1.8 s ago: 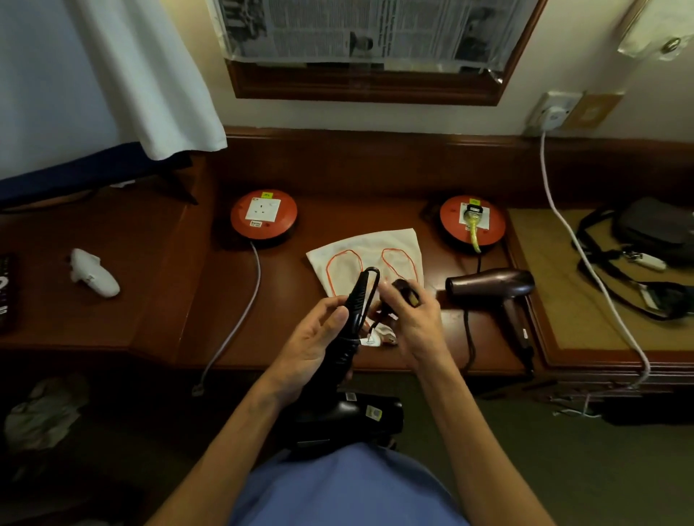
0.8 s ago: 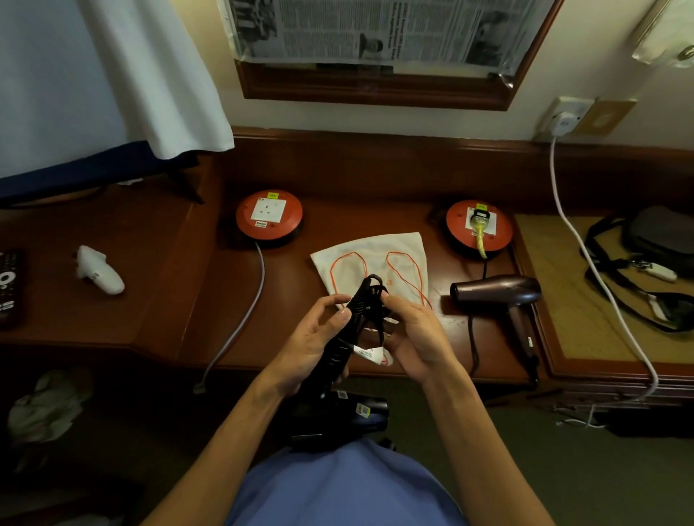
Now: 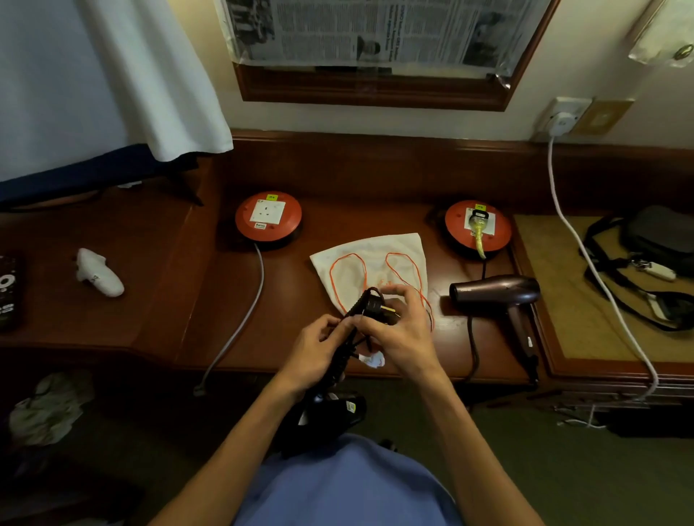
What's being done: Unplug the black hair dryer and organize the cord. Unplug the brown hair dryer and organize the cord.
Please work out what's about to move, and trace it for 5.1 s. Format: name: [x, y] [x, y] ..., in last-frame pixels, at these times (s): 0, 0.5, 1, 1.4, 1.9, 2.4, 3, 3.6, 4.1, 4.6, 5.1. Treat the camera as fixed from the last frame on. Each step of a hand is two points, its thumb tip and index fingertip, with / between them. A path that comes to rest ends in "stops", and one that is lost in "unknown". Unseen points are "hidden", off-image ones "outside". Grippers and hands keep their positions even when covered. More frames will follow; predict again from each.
black hair dryer: [323, 393] [333, 376] [341, 387] [312, 337] [279, 262] [275, 278] [268, 277] stops
white drawstring bag with orange cord: [372, 271] [372, 271] [372, 271] [372, 271] [372, 271] [372, 271] [366, 271] [365, 261] [368, 239] [364, 230] [363, 233]
left hand: [353, 321]/[351, 332] [365, 306]/[365, 329] [393, 361]/[382, 339] [329, 360]/[337, 329] [255, 240]/[252, 242] [262, 255]/[258, 247] [338, 291]/[338, 282] [357, 292]/[338, 265] [353, 263]/[343, 236] [391, 240]/[387, 232] [483, 231]/[477, 218]
right hand: [353, 321]/[376, 294] [394, 297]/[396, 270] [386, 323]/[376, 275] [340, 331]/[329, 305] [286, 288]/[280, 297] [269, 313]/[273, 310] [385, 300]/[388, 286] [397, 293]/[398, 282] [396, 272]/[396, 262] [436, 249]/[435, 241] [503, 229]/[502, 220]

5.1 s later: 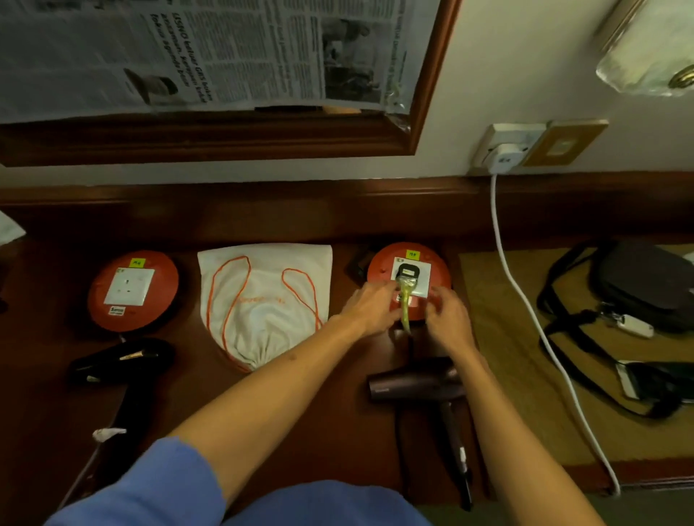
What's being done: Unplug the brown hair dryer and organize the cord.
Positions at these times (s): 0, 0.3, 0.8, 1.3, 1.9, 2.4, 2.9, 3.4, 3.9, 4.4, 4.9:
brown hair dryer: [432, 390] [432, 390] [432, 390] [432, 390] [432, 390] [432, 390] [432, 390] [432, 390] [424, 386] [418, 375] [379, 362]
left hand: [401, 313]/[397, 287] [410, 291]/[400, 257] [406, 298]/[393, 260] [399, 302]/[389, 261] [392, 265]/[400, 257] [335, 298]/[347, 293] [296, 329]/[296, 332] [288, 411]/[293, 389] [287, 405]/[285, 378] [263, 409]/[272, 375] [358, 408]/[372, 332]
right hand: [431, 304]/[432, 285] [419, 294]/[427, 273] [408, 286]/[413, 256] [403, 282]/[394, 261] [408, 297]/[398, 264] [349, 350]/[343, 348] [326, 364]/[318, 371] [321, 393]/[316, 398] [421, 410]/[438, 398] [424, 433]/[442, 402] [385, 404]/[389, 364]

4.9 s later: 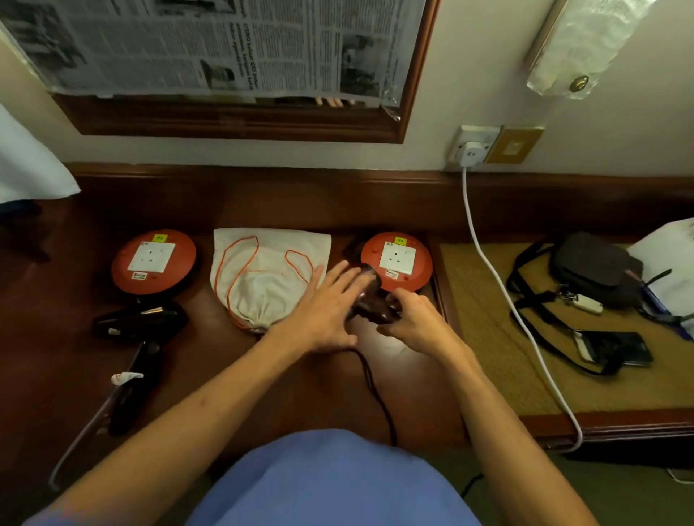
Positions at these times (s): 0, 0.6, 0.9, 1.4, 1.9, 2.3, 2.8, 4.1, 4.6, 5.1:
brown hair dryer: [374, 303] [300, 336] [331, 359] [341, 395] [351, 392] [357, 400] [357, 397] [309, 404] [296, 397] [284, 411]
left hand: [357, 337]/[369, 274] [343, 308]/[326, 306] [349, 297]/[351, 321] [358, 363]/[355, 375] [362, 376]/[366, 387] [382, 393]/[377, 390] [386, 371]/[375, 396] [360, 407]/[340, 389] [337, 394]/[308, 362] [321, 411]/[328, 383]
right hand: [380, 331]/[383, 302] [411, 273]/[408, 284] [349, 330]/[328, 305] [348, 373]/[346, 383] [350, 381]/[358, 393] [375, 390]/[371, 399] [375, 398]/[380, 415] [359, 314]/[380, 318] [331, 346]/[333, 356] [350, 414]/[361, 432]

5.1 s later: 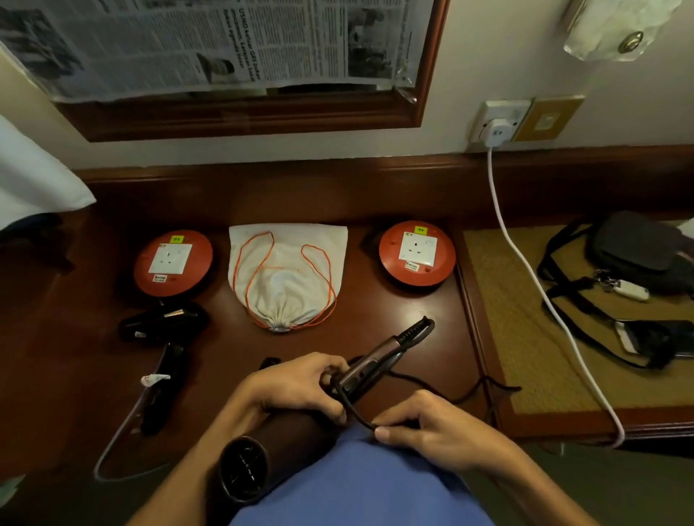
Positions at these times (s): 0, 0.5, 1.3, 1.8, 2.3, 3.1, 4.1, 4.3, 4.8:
brown hair dryer: [304, 421] [303, 427] [301, 429] [298, 440] [305, 450] [298, 438] [302, 428] [288, 394] [279, 347]
left hand: [341, 422]/[347, 393] [354, 443]/[355, 405] [350, 431]/[345, 390] [337, 426]/[330, 382] [365, 449]/[361, 382] [357, 427]/[364, 399] [381, 419]/[368, 408] [369, 382]/[359, 374] [357, 319]/[359, 310]
right hand: [371, 428]/[384, 446] [366, 391]/[381, 390] [380, 379]/[381, 367] [385, 407]/[371, 414] [369, 380]/[385, 383] [375, 428]/[346, 397] [373, 377]/[373, 382] [365, 334]/[366, 346] [374, 313]/[359, 317]

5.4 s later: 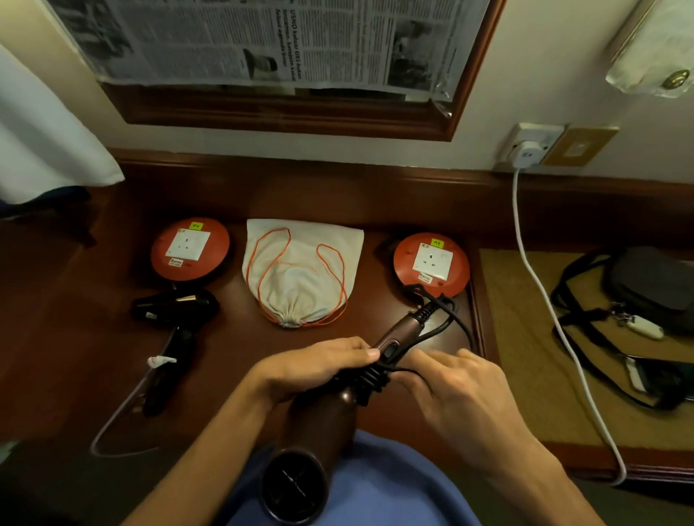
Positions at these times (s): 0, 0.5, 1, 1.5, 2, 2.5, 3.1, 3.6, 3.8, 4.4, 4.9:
brown hair dryer: [325, 410] [321, 417] [310, 432] [305, 428] [307, 427] [310, 426] [299, 445] [287, 433] [304, 427] [311, 413] [371, 396]
left hand: [381, 354]/[376, 364] [383, 345]/[379, 380] [382, 387]/[385, 396] [387, 392]/[377, 395] [386, 379]/[377, 388] [386, 363]/[371, 385] [392, 419]/[386, 398] [389, 405]/[389, 390] [397, 392]/[392, 382] [403, 381]/[392, 375] [423, 328]/[427, 345]
right hand: [397, 371]/[403, 372] [389, 370]/[442, 375] [399, 408]/[398, 401] [379, 365]/[368, 360] [414, 364]/[425, 362] [391, 411]/[381, 406] [389, 411]/[395, 404] [377, 364]/[359, 359] [383, 357]/[395, 355] [424, 361]/[430, 357] [428, 353]/[416, 348]

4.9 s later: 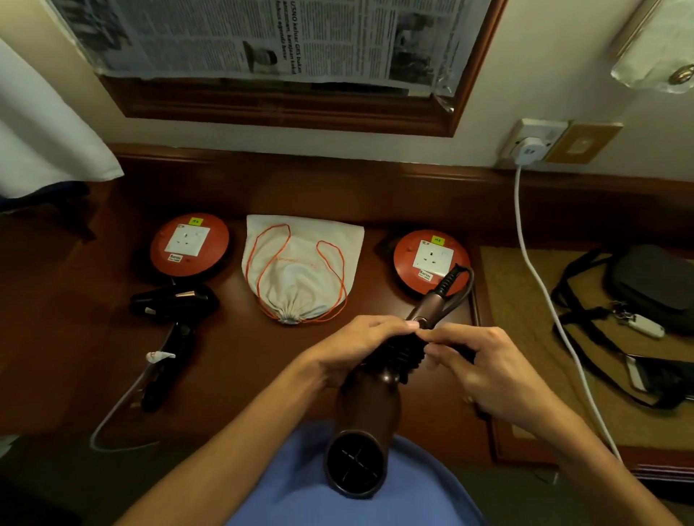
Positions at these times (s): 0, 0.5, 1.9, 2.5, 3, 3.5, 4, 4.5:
brown hair dryer: [370, 393] [375, 403] [321, 399] [324, 394] [321, 390] [305, 391] [301, 390] [306, 403]
left hand: [423, 325]/[427, 342] [417, 325]/[428, 356] [385, 319]/[391, 348] [378, 324]/[378, 333] [387, 317]/[366, 312] [392, 322]/[362, 311] [375, 312]/[338, 314] [374, 324]/[342, 326]
right hand: [427, 350]/[415, 345] [455, 368]/[456, 378] [405, 333]/[393, 313] [396, 359]/[403, 327] [430, 322]/[436, 303] [415, 312]/[408, 273] [412, 292]/[402, 278] [414, 316]/[400, 290]

